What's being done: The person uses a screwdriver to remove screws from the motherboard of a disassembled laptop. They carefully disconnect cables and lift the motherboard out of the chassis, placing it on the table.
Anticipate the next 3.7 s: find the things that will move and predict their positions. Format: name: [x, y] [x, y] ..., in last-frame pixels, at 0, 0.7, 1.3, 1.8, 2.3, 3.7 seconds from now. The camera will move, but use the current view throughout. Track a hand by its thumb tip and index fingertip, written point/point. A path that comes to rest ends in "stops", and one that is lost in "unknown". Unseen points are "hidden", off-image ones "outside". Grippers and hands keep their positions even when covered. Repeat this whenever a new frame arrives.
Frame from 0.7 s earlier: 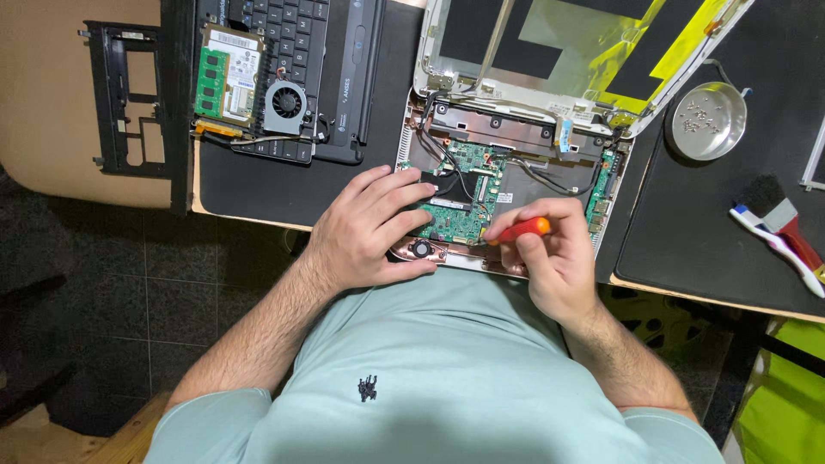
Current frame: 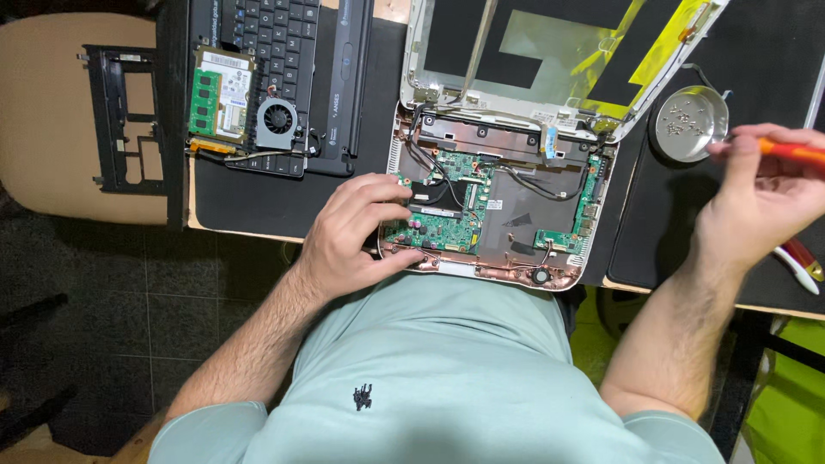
orange-red screwdriver: [781, 150] [561, 229] [552, 245] [563, 271] [568, 289] [563, 225]
green laptop motherboard: [445, 206] [445, 206] [447, 212] [437, 235] [441, 269] [398, 167]
left hand: [425, 252]/[405, 217] [432, 250]/[433, 187] [438, 248]/[428, 187] [434, 279]/[413, 205] [439, 310]/[410, 235] [381, 217]/[346, 159]
right hand: [752, 126]/[775, 140] [515, 237]/[539, 227] [488, 246]/[531, 252] [480, 282]/[537, 274] [492, 317]/[548, 289] [497, 245]/[533, 234]

